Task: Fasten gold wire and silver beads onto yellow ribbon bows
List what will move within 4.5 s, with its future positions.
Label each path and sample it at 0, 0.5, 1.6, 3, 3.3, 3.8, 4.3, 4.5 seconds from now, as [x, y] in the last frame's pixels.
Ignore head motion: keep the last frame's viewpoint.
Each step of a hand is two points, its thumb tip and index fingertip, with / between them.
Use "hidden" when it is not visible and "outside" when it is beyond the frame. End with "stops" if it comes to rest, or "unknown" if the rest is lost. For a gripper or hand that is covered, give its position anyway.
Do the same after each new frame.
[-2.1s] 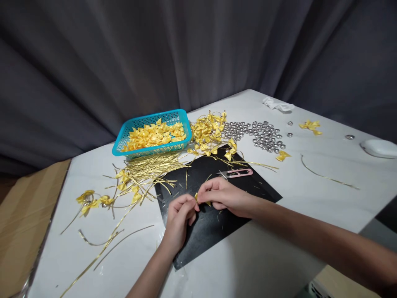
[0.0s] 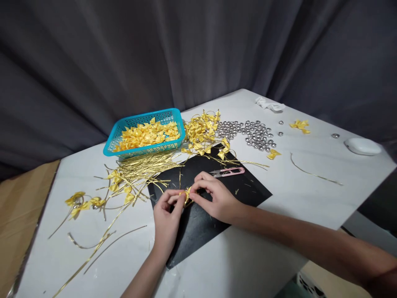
yellow ribbon bow: [187, 195] [188, 195] [188, 198] [189, 195] [191, 197] [188, 193] [179, 185] [178, 186]
gold wire: [189, 200] [192, 202] [192, 203] [188, 207] [195, 192] [191, 200] [192, 196] [192, 200]
left hand: [187, 193]/[184, 195] [188, 196]/[187, 195] [193, 199]/[188, 200] [184, 197]/[180, 200] [188, 201]/[183, 203] [187, 196]/[181, 199] [175, 188]/[171, 192] [175, 188]/[171, 192]
right hand: [190, 195]/[191, 197] [192, 191]/[193, 195] [194, 195]/[194, 199] [196, 201]/[188, 194] [198, 186]/[199, 195] [194, 201]/[196, 209] [217, 208]/[214, 216] [213, 230]/[210, 227]

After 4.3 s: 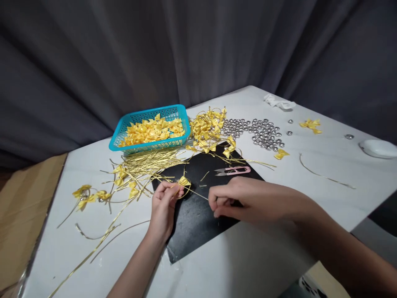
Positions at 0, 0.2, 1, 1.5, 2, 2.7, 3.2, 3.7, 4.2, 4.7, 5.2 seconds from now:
yellow ribbon bow: [184, 182] [183, 182] [182, 181] [180, 180] [187, 185] [185, 181] [183, 180] [184, 180] [183, 182] [189, 189] [191, 191]
gold wire: [197, 194] [197, 197] [188, 193] [187, 192] [190, 196] [187, 199] [189, 193] [190, 191] [187, 196] [191, 197] [196, 198]
left hand: [180, 185]/[176, 188] [180, 185]/[176, 188] [178, 184]/[173, 188] [178, 185]/[173, 187] [185, 188]/[180, 190] [182, 185]/[178, 187] [181, 186]/[177, 186] [182, 185]/[178, 185] [181, 186]/[176, 189] [187, 192]/[182, 194] [188, 193]/[182, 197]
right hand: [222, 207]/[219, 214] [219, 228]/[215, 225] [202, 210]/[199, 214] [194, 202]/[197, 206] [193, 195]/[196, 199] [190, 220]/[194, 225] [191, 196]/[196, 200] [195, 192]/[199, 197] [190, 213]/[195, 217] [196, 192]/[192, 196] [201, 188]/[198, 192]

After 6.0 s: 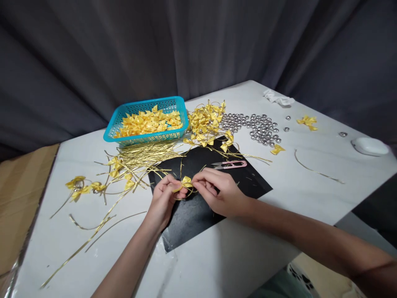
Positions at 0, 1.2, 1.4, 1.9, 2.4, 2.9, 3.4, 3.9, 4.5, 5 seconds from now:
yellow ribbon bow: [185, 183] [189, 189] [190, 191] [191, 192] [190, 189] [181, 177] [182, 179] [180, 176] [185, 179] [185, 181]
left hand: [183, 184]/[176, 187] [188, 189]/[181, 191] [190, 191]/[182, 194] [190, 191]/[182, 193] [188, 190]/[179, 191] [179, 180]/[172, 182] [178, 181]/[170, 182] [176, 179]/[169, 179] [183, 182]/[173, 184] [182, 183]/[173, 184]
right hand: [196, 184]/[194, 189] [194, 187]/[190, 189] [195, 191]/[190, 191] [196, 189]/[190, 192] [197, 193]/[190, 187] [203, 195]/[183, 196] [193, 187]/[193, 196] [191, 212]/[186, 215] [189, 185]/[189, 192] [191, 186]/[191, 194]

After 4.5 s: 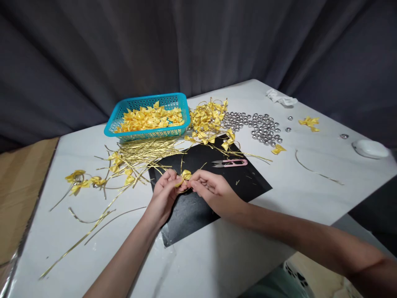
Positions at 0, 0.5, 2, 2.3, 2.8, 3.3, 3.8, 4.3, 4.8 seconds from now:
yellow ribbon bow: [185, 175] [185, 177] [185, 178] [186, 179] [186, 179] [187, 177] [186, 180] [188, 185] [186, 182]
gold wire: [188, 185] [188, 184] [188, 185] [189, 185] [189, 185] [189, 185] [190, 192] [190, 191] [189, 189]

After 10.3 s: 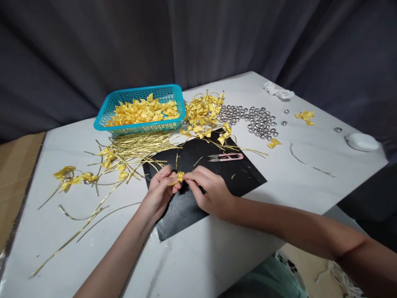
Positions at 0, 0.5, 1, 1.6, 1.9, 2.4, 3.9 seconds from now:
yellow ribbon bow: [180, 177] [180, 179] [178, 181] [179, 182] [179, 183] [183, 181] [191, 185]
gold wire: [183, 180] [182, 183] [181, 186] [181, 186] [181, 186] [186, 190] [202, 168]
left hand: [180, 178]/[165, 178] [179, 178]/[166, 179] [177, 178]/[164, 178] [178, 179]/[165, 178] [179, 180]/[167, 179] [181, 182]/[168, 181] [192, 187]/[173, 187]
right hand: [190, 179]/[180, 182] [188, 180]/[176, 175] [190, 186]/[177, 179] [186, 185]/[174, 179] [186, 183]/[175, 181] [187, 176]/[183, 176] [211, 144]/[210, 148]

